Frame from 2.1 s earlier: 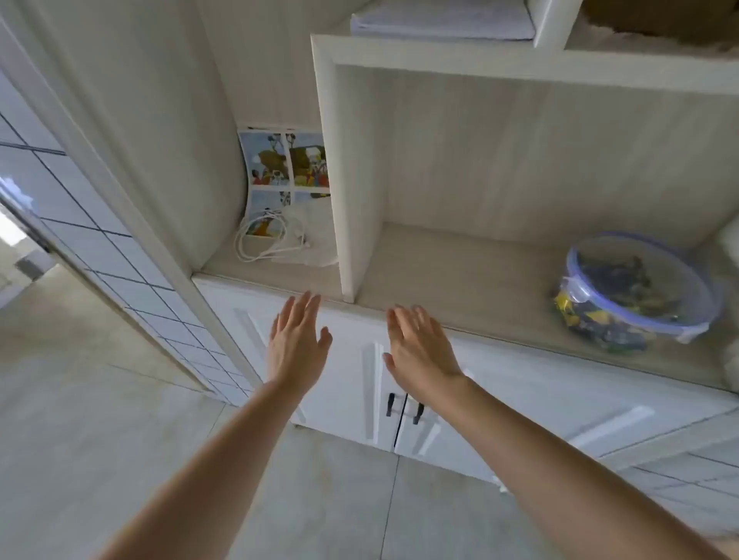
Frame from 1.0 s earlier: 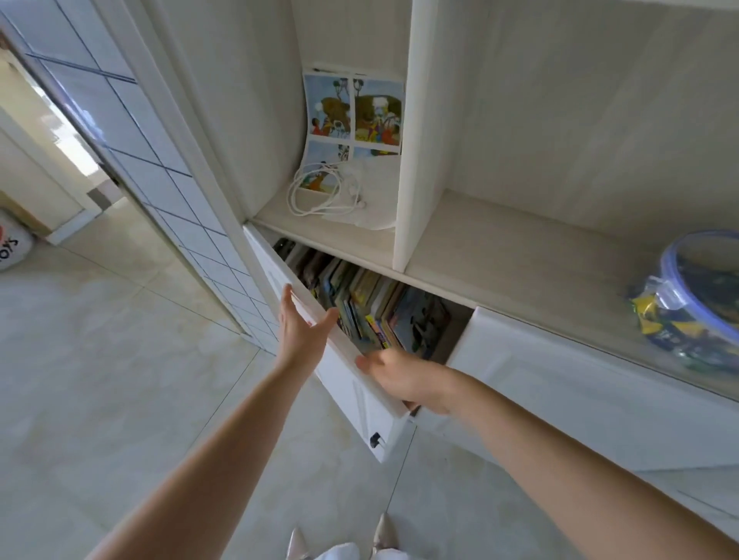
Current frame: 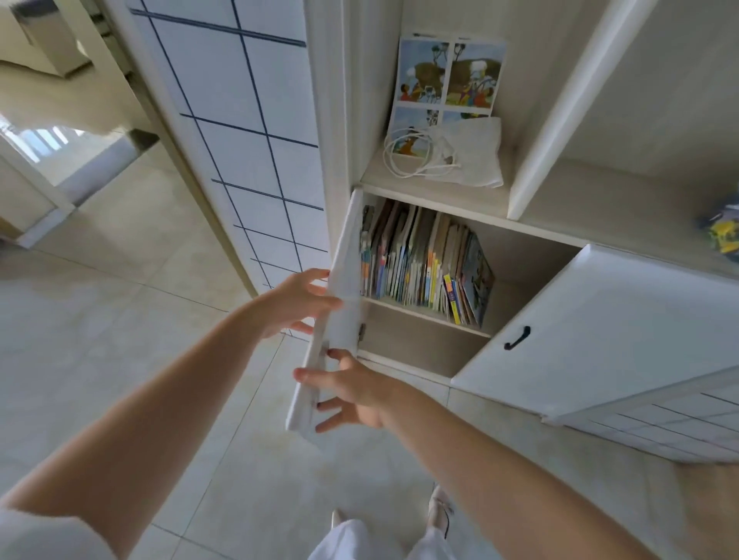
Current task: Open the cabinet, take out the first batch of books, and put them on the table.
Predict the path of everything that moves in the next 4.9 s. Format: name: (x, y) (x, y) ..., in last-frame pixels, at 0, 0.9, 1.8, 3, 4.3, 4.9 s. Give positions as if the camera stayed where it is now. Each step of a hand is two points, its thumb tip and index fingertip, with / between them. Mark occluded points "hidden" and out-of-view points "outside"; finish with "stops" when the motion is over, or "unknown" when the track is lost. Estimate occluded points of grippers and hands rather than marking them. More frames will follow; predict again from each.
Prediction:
white left cabinet door: (329, 321) (297, 327) (305, 302) stops
book stack with "The Party" cover: (471, 281) (471, 281) (474, 279) (473, 270) (450, 325) (421, 327)
left hand: (342, 308)/(336, 276) (298, 257)/(303, 237) (463, 328)/(453, 314) (476, 303)/(461, 284) (441, 344)/(435, 331) (426, 339)/(414, 330)
right hand: (292, 377)/(321, 353) (336, 348)/(346, 336) (476, 278)/(479, 293) (462, 270)/(464, 269) (477, 314)/(482, 289) (460, 312)/(455, 283)

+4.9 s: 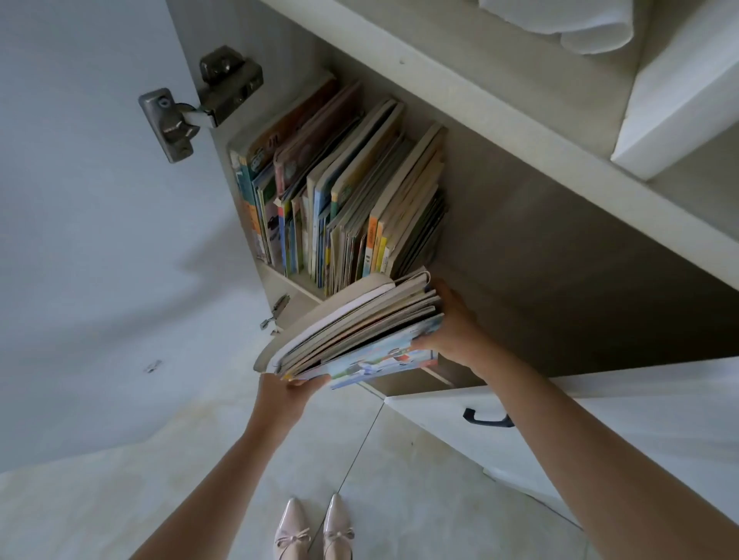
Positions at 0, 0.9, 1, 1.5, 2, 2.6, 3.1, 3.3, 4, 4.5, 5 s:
book stack with "The Party" cover: (352, 331) outside outside hidden hidden hidden hidden hidden hidden hidden hidden
left hand: (328, 377)/(317, 351) (175, 556)/(133, 501) outside unknown
right hand: (407, 343)/(415, 286) (363, 450)/(369, 418) (342, 498)/(347, 454) unknown

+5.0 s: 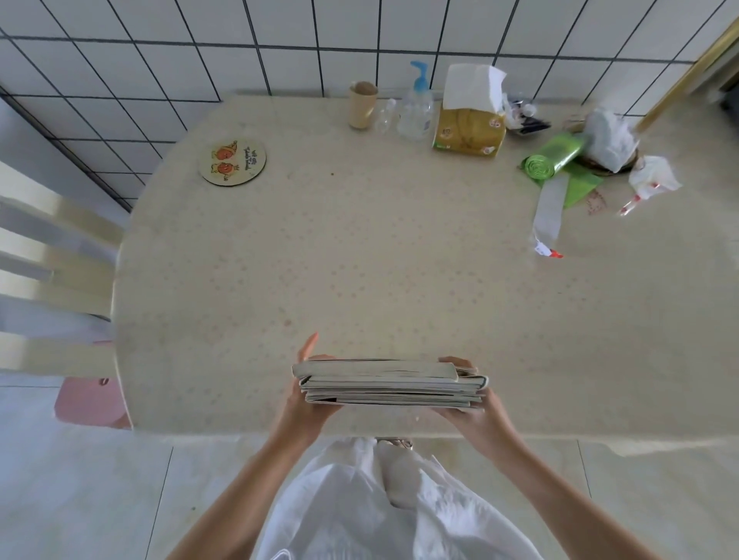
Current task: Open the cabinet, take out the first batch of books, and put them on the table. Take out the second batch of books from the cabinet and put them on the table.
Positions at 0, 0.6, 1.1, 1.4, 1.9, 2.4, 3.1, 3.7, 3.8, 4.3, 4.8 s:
book stack with "The Party" cover: (390, 383) (382, 337) (370, 287) (365, 293) (364, 282) (363, 285) (363, 285) hidden hidden hidden hidden
left hand: (355, 396)/(327, 340) (347, 368)/(325, 324) (346, 287)/(317, 276) (342, 293)/(315, 285) (340, 289)/(327, 277) (343, 289)/(338, 267) (483, 480)/(506, 477) outside outside unknown
right hand: (429, 404)/(436, 362) (430, 353)/(439, 327) (408, 280)/(419, 280) (404, 287)/(407, 288) (403, 284)/(408, 271) (428, 320)/(433, 295) outside/(535, 544) outside outside unknown

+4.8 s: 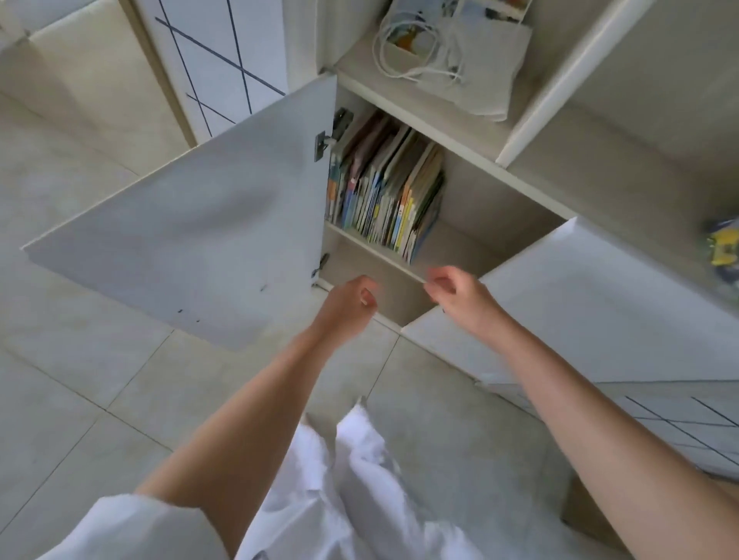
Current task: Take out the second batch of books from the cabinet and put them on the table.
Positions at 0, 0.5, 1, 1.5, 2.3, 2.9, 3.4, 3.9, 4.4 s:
book stack with blue cartoon animal cover: (418, 202) (418, 202) (423, 190) (426, 193) (433, 195) (427, 196) (426, 202) (435, 199) (435, 198)
left hand: (370, 301)/(379, 291) (402, 262)/(399, 247) (413, 236)/(403, 218) (416, 234)/(403, 217) (434, 242)/(413, 219) (420, 244)/(406, 225) (418, 245)/(398, 227) (429, 241)/(407, 216) (433, 239)/(410, 213)
right hand: (425, 281)/(423, 273) (420, 200)/(426, 215) (415, 177)/(417, 198) (417, 184)/(412, 203) (433, 195)/(423, 205) (416, 175)/(413, 200) (413, 189)/(411, 206) (423, 193)/(424, 204) (422, 193)/(423, 206)

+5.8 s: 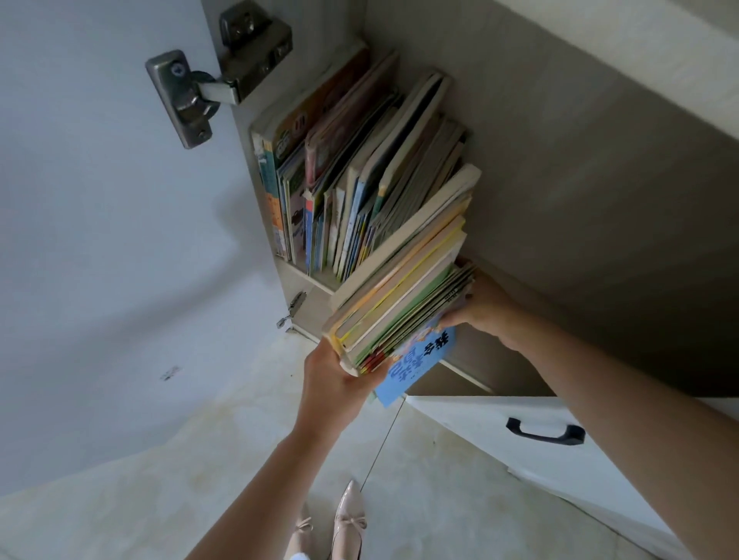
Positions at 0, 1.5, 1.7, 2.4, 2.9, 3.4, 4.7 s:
book stack with blue cartoon animal cover: (404, 289) outside outside hidden hidden hidden hidden
left hand: (393, 356)/(366, 321) outside/(71, 518) outside unknown
right hand: (441, 329)/(438, 280) outside/(395, 407) outside/(381, 491) unknown

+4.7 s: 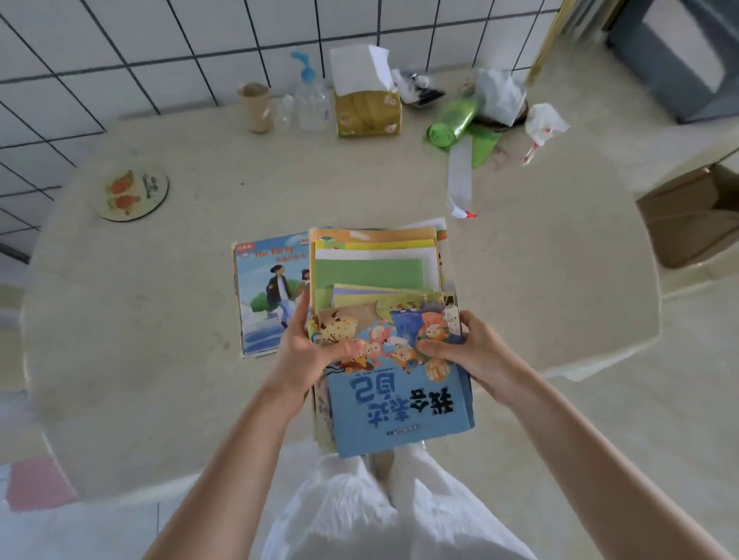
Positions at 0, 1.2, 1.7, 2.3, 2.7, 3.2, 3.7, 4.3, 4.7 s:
book stack with blue cartoon animal cover: (388, 339) (439, 286) (433, 281) (433, 268) (408, 230) (301, 265) (285, 270) (278, 270) (275, 268)
left hand: (367, 350)/(332, 288) (414, 321)/(389, 279) (414, 305)/(394, 288) (422, 292)/(393, 279) (382, 264)/(353, 238) (269, 266)/(264, 262) (257, 270)/(253, 270) (254, 277)/(232, 262) (272, 250)/(267, 229)
right hand: (414, 350)/(435, 328) (459, 317)/(464, 284) (462, 317)/(467, 296) (457, 300)/(456, 281) (440, 244)/(437, 222) (326, 262)/(326, 262) (309, 268)/(312, 263) (314, 254)/(321, 237) (361, 284)/(363, 263)

